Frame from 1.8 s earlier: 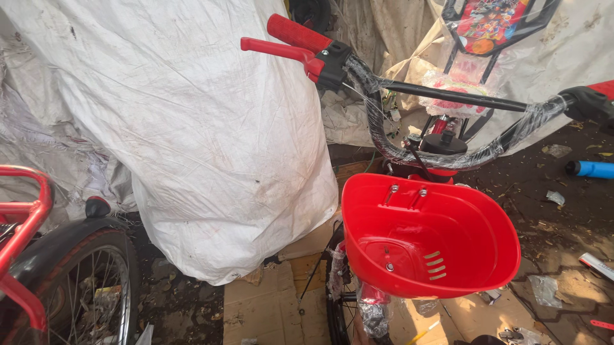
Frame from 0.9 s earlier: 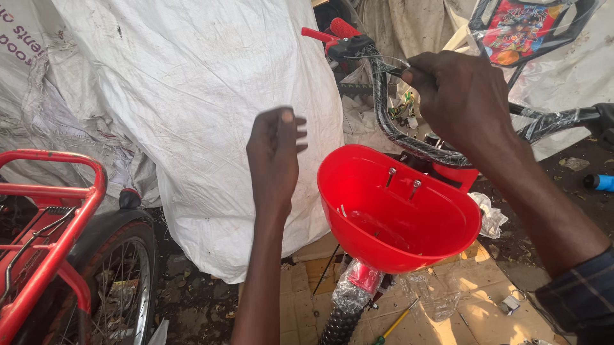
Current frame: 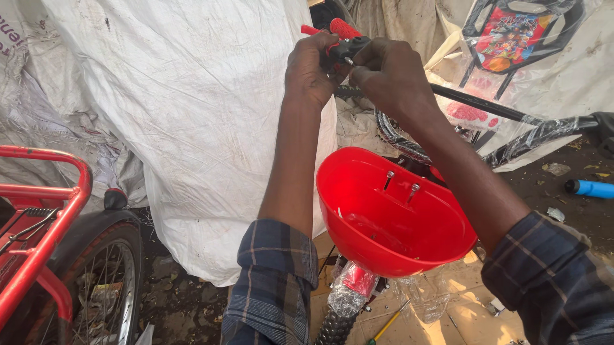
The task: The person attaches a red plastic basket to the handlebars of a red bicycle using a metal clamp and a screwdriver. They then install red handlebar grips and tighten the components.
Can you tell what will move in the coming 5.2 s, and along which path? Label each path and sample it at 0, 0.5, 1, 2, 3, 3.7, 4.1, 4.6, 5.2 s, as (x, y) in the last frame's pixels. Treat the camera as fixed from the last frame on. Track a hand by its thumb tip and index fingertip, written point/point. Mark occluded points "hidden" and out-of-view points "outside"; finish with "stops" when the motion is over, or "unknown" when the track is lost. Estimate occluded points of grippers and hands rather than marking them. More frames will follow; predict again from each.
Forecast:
black brake cable: (357, 67) (484, 149) (439, 176) (455, 167) hidden hidden (365, 78) (486, 183) (356, 71)
right hand: (354, 70)/(357, 61) (350, 72)/(357, 64) (352, 63)/(354, 65) (347, 64)/(347, 63) (348, 80)/(358, 77) (343, 64)/(343, 61) (352, 87)/(356, 80) (359, 91)/(359, 77) (359, 91)/(351, 62)

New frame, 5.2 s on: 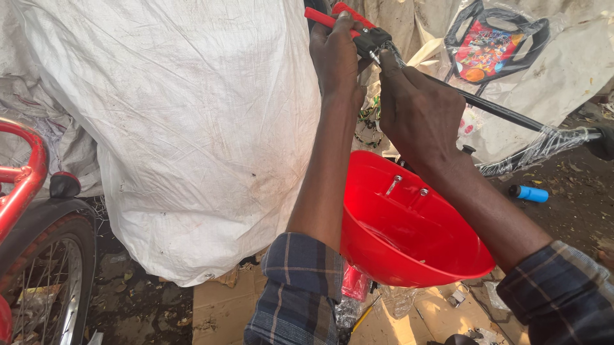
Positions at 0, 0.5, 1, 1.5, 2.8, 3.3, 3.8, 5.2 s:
small red bicycle with basket: (418, 194) (421, 197) (427, 194) (422, 196) (428, 194) (429, 192) (453, 202) (385, 174)
black brake cable: (378, 61) (378, 62) (381, 63) hidden hidden hidden (434, 96) (473, 176)
left hand: (346, 17)/(347, 14) (345, 19)/(349, 19) (347, 18)/(348, 14) (344, 20)/(347, 18) (351, 22)/(357, 22) (353, 23)/(356, 20) (316, 147)/(318, 139) (297, 287)/(279, 247)
right hand: (388, 83)/(385, 50) (389, 78)/(380, 56) (388, 80)/(379, 53) (386, 70)/(387, 63) (400, 82)/(409, 92) (400, 71)/(403, 80) (413, 99)/(425, 58) (424, 268)/(414, 264)

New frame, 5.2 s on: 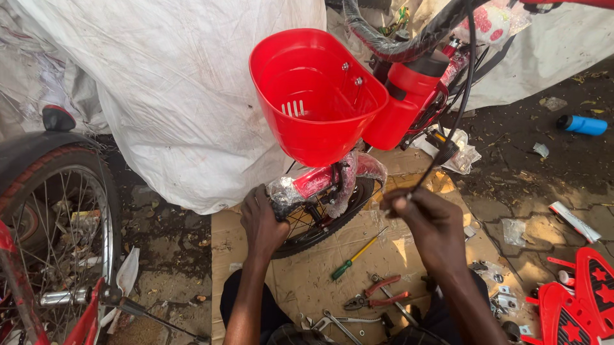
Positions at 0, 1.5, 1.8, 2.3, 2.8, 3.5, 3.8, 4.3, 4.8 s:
black brake cable: (462, 101) (441, 99) (410, 96) (419, 91) (419, 86) (395, 64) (401, 64) (402, 88) (369, 110)
left hand: (280, 223)/(261, 185) (341, 176)/(339, 163) (340, 175)/(339, 161) (340, 176)/(339, 162) (337, 182)/(336, 182) (337, 208)/(337, 196) (340, 212)/(339, 196) (340, 215)/(341, 201) (280, 192)/(267, 183)
right hand: (395, 206)/(386, 202) (358, 156)/(354, 151) (363, 161)/(357, 148) (360, 164)/(352, 148) (339, 168)/(339, 159) (347, 149)/(346, 140) (347, 157)/(345, 153) (353, 197)/(344, 188) (339, 197)/(342, 191)

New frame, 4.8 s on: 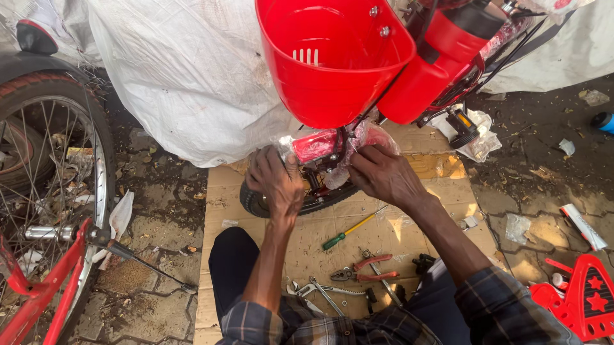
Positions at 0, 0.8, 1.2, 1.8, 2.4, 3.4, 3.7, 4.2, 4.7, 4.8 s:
small red bicycle with basket: (389, 69) (378, 67) stops
black brake cable: (398, 75) (378, 67) (379, 65) (379, 62) (379, 60) (378, 66) stops
left hand: (288, 156)/(275, 146) (326, 150)/(324, 146) (324, 148)/(324, 147) (325, 141)/(320, 145) (320, 136)/(317, 141) (325, 153)/(323, 148) stops
right hand: (351, 168)/(354, 162) (339, 160)/(346, 156) (339, 159)/(346, 156) (338, 161)/(343, 155) (338, 160)/(344, 155) (337, 158)/(344, 154) (337, 158)/(344, 153) stops

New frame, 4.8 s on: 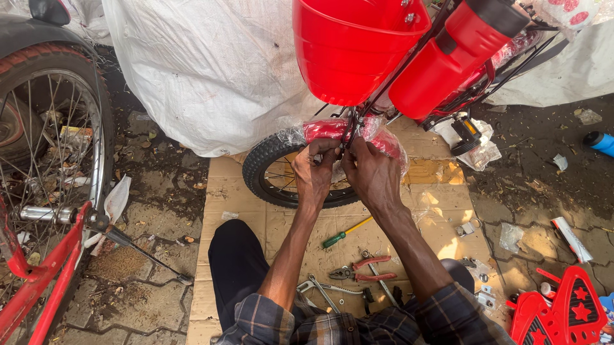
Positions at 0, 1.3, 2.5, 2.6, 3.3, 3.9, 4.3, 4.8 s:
small red bicycle with basket: (403, 62) (410, 56) (439, 80) (443, 84) (442, 85) (447, 92) (447, 94) (450, 100)
black brake cable: (403, 63) (420, 58) (507, 45) (516, 46) (406, 130) (404, 138) hidden hidden
left hand: (337, 149)/(337, 145) (333, 172)/(340, 106) (354, 174)/(347, 124) (354, 171)/(347, 131) (345, 153)/(344, 129) (349, 156)/(340, 136) (365, 160)/(343, 144) (374, 163)/(349, 145)
right hand: (345, 153)/(354, 150) (340, 161)/(339, 154) (364, 161)/(369, 165) (364, 158)/(371, 165) (365, 160)/(364, 169) (371, 162)/(369, 168) (377, 161)/(376, 169) (379, 161)/(374, 168)

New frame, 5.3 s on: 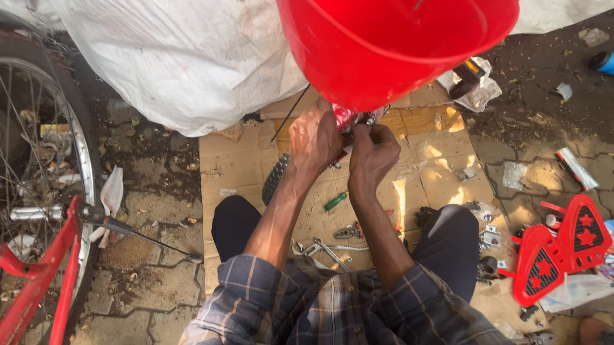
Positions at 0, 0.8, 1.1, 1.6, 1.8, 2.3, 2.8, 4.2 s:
small red bicycle with basket: (422, 38) (414, 39) (412, 31) (412, 17) (405, 14) (403, 13) (409, 30) (364, 92)
black brake cable: hidden (373, 133) (383, 89) outside outside outside (414, 66) (394, 83)
left hand: (348, 124)/(328, 105) (344, 135)/(325, 97) (343, 140)/(326, 91) (343, 143)/(334, 90) (348, 138)/(340, 97) (343, 134)/(341, 93) (350, 136)/(341, 109) (359, 124)/(343, 95)
right hand: (361, 127)/(359, 131) (383, 139)/(380, 135) (360, 136)/(357, 132) (358, 142)/(355, 137) (355, 141)/(352, 136) (357, 144)/(357, 138) (357, 141)/(365, 121) (361, 121)/(369, 118)

